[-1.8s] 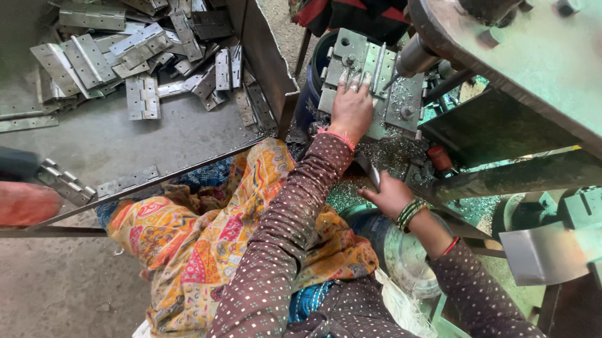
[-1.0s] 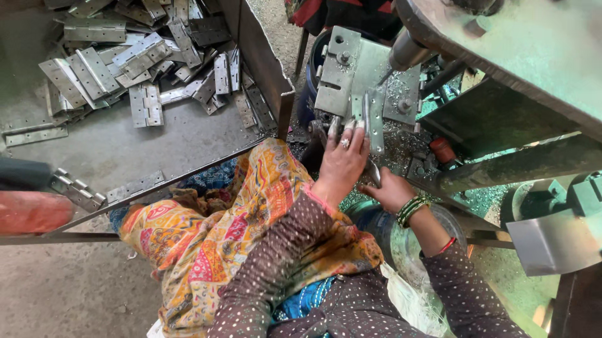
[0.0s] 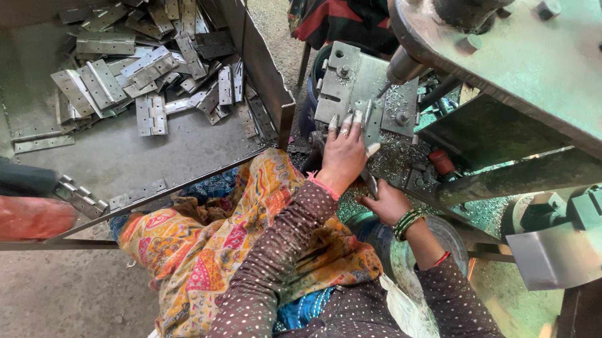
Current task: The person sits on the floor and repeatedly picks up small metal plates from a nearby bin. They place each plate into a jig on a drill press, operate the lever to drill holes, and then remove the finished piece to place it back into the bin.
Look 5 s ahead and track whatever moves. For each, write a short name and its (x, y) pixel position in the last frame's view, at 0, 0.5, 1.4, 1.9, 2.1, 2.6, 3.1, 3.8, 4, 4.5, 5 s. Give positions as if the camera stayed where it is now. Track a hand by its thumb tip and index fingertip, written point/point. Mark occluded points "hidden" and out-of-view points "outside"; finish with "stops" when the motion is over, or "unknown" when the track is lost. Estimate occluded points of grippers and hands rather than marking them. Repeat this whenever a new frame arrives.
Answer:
metal drill feed lever: (370, 183) (360, 191) (369, 176) (370, 179) (363, 191) (368, 182) stops
steel hinge with holes: (366, 120) (369, 104) (371, 86) (374, 82) (376, 72) (369, 78) stops
steel hinge with holes: (246, 120) (246, 120) (246, 120) (246, 120) (246, 120) (246, 120) (239, 122) (233, 134) (229, 150) (231, 150) (224, 155)
left hand: (369, 146)/(359, 122) (372, 133)/(362, 120) (365, 122)/(362, 110) (365, 124)/(362, 116) (366, 111)/(365, 102) (289, 136)/(279, 127) (244, 138)/(237, 129) (232, 147)/(226, 140) (219, 160)/(211, 149) (225, 158)/(220, 145) (233, 147)/(224, 134)
right hand: (357, 198)/(377, 191) (351, 211)/(367, 201) (359, 201)/(380, 190) (363, 198)/(381, 190) (357, 208)/(372, 203) (363, 204)/(382, 200) stops

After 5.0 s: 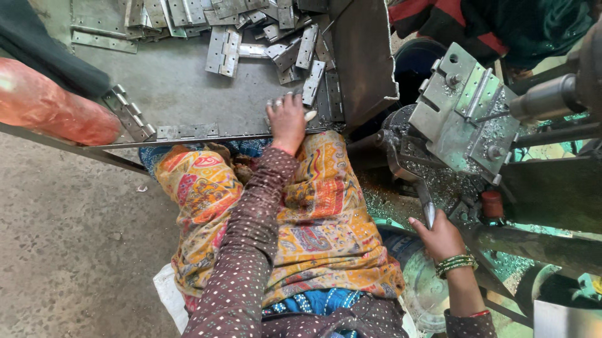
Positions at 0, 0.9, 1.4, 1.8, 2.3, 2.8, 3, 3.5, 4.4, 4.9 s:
metal drill feed lever: (426, 202) (430, 202) (426, 200) (428, 200) (425, 202) (423, 200) (426, 202) (422, 200) (411, 199) (420, 197)
steel hinge with holes: (313, 83) (315, 78) (298, 104) (294, 103) (356, 104) (466, 145) (463, 140) (466, 130) (470, 111) (475, 104)
left hand: (300, 111)/(296, 94) (311, 94)/(310, 84) (287, 121)/(286, 110) (282, 111)/(278, 99) (323, 108)/(323, 90) (432, 167)/(434, 141) (444, 167)/(448, 146) (444, 164)/(446, 139) (445, 141)/(446, 132) (457, 132)/(456, 120)
right hand: (412, 219)/(432, 221) (414, 219)/(435, 223) (411, 217)/(433, 222) (412, 217)/(433, 221) (408, 216)/(429, 216) (404, 214)/(428, 214) (407, 215)/(432, 215) (406, 214)/(426, 214) (400, 216)/(419, 214) (404, 213)/(427, 211)

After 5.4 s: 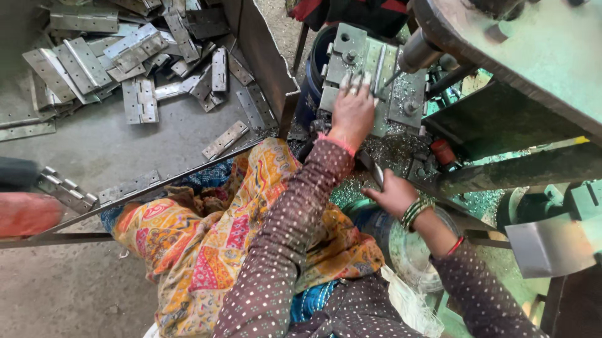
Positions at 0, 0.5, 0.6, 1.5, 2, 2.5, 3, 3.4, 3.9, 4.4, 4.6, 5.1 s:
metal drill feed lever: (373, 169) (367, 179) (372, 177) (370, 177) (369, 176) (371, 177) (365, 180) (362, 192) (364, 182) (369, 174) (361, 192) (364, 185)
steel hinge with holes: (379, 69) (377, 67) (375, 77) (356, 110) (371, 103) (372, 98) (368, 95) (372, 94) (375, 74) (374, 79) (378, 83) (379, 66)
left hand: (366, 108)/(366, 99) (368, 99)/(366, 93) (371, 114)/(363, 110) (362, 117)/(362, 97) (368, 131)/(363, 113) (366, 124)/(361, 108) (362, 119)/(359, 107) (362, 122)/(360, 109) (369, 107)/(367, 100) (370, 117)/(365, 105) (370, 118)/(364, 108) (367, 106)/(366, 96)
right hand: (366, 193)/(386, 184) (361, 201)/(379, 195) (364, 195)/(380, 188) (360, 194)/(379, 186) (361, 196)/(378, 188) (362, 197)/(381, 185) (358, 198)/(378, 190) (352, 209)/(367, 202) (357, 200)/(376, 196) (361, 196)/(380, 190) (352, 206)/(368, 201) (360, 201)/(378, 192)

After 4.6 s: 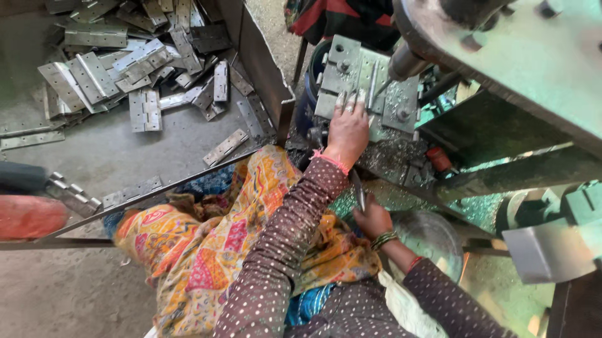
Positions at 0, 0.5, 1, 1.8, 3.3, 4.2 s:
metal drill feed lever: (358, 191) (362, 184) (366, 183) (364, 183) (367, 181) (368, 180)
steel hinge with holes: (373, 84) (373, 67) stops
steel hinge with holes: (226, 147) (226, 147) (226, 147) (225, 151) (354, 129) (363, 110)
left hand: (365, 117)/(359, 108) (362, 106)/(360, 96) (290, 128)/(283, 115) (223, 156)/(221, 136) (365, 155)/(342, 126) (370, 132)/(358, 113)
right hand: (349, 205)/(365, 200) (357, 200)/(375, 191) (358, 202)/(374, 199) (355, 203)/(376, 201) (354, 199)/(377, 190) (357, 201)/(377, 183)

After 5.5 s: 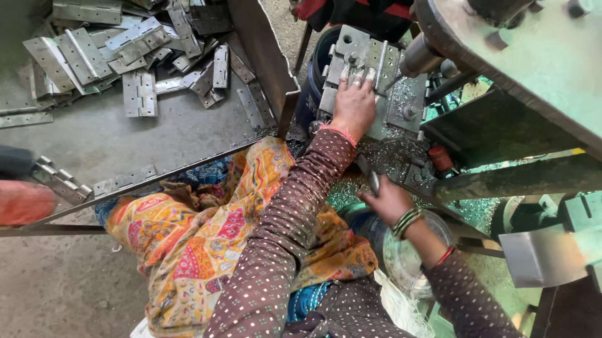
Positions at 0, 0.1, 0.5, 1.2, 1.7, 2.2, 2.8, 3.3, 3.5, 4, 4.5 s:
metal drill feed lever: (369, 174) (361, 186) (370, 175) (371, 177) (371, 179) (359, 187) (361, 185) (361, 187) (362, 186) (362, 188) (369, 180)
steel hinge with holes: (379, 68) (381, 64) (378, 78) (360, 111) (372, 114) (373, 102) (378, 84) (380, 75) (380, 77) (386, 65) (378, 61)
left hand: (369, 101)/(368, 95) (368, 97)/(369, 89) (375, 116)/(367, 111) (398, 123)/(395, 118) (370, 137)/(366, 111) (366, 133)/(363, 115) (366, 118)/(366, 104) (374, 110)/(372, 98) (375, 118)/(371, 104) (374, 108)/(370, 101) (262, 113)/(247, 104)
right hand: (360, 195)/(379, 185) (353, 203)/(369, 193) (361, 195)/(381, 188) (358, 195)/(378, 188) (359, 196)/(379, 188) (348, 208)/(365, 201) (349, 207)/(369, 196) (352, 202)/(369, 194) (352, 205)/(370, 196) (351, 206)/(368, 199) (360, 201)/(381, 195)

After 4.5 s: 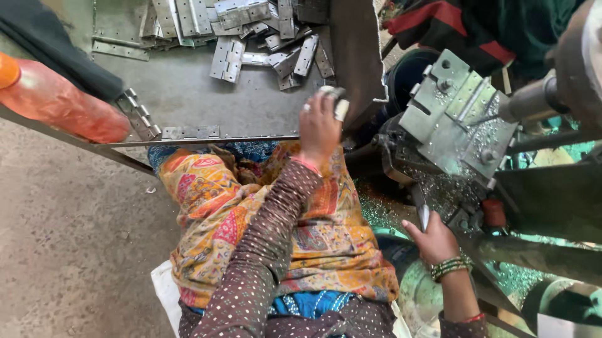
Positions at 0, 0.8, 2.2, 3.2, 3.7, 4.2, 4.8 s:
metal drill feed lever: (420, 206) (422, 212) (416, 206) (402, 212) (410, 207) (422, 198) (422, 200)
steel hinge with holes: (306, 54) (311, 78) (364, 93) (458, 132) (463, 120) (471, 109) (475, 101)
left hand: (344, 107)/(333, 94) (297, 95)/(300, 78) (348, 122)/(345, 104) (441, 161)/(438, 146) (446, 148)/(447, 134) (447, 145)/(447, 135) (449, 135)/(448, 129)
right hand: (405, 223)/(426, 225) (406, 228)/(430, 231) (398, 220)/(420, 220) (388, 224)/(407, 223) (394, 223)/(418, 218) (404, 218)/(426, 215) (401, 221)/(426, 221)

